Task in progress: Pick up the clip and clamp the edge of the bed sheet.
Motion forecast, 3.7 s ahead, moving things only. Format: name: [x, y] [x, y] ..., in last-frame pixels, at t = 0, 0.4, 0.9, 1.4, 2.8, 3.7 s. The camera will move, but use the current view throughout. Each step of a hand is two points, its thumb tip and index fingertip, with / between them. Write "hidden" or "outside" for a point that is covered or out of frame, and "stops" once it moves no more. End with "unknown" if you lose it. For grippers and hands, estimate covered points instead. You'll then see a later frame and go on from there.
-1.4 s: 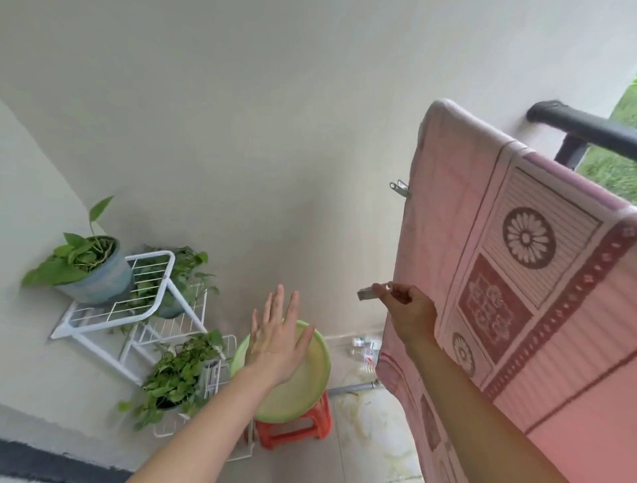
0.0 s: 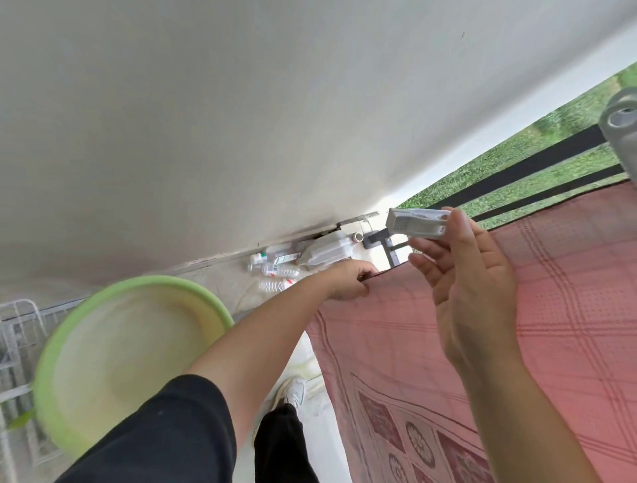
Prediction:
grey plastic clip: [418, 222] [427, 176] [408, 172] [403, 153] [333, 207] [330, 265]
pink patterned bed sheet: [458, 349] [464, 349] [453, 349] [444, 349] [423, 352] [408, 353]
left hand: [362, 293]/[374, 288] [359, 281]/[358, 276] [360, 287]/[381, 286] [355, 262]/[365, 264] [339, 295]/[346, 289] [332, 278]/[333, 277]
right hand: [460, 216]/[435, 212] [439, 167]/[456, 156] [417, 161]/[433, 150] [414, 136]/[430, 132] [327, 193]/[340, 193] [319, 255]/[327, 247]

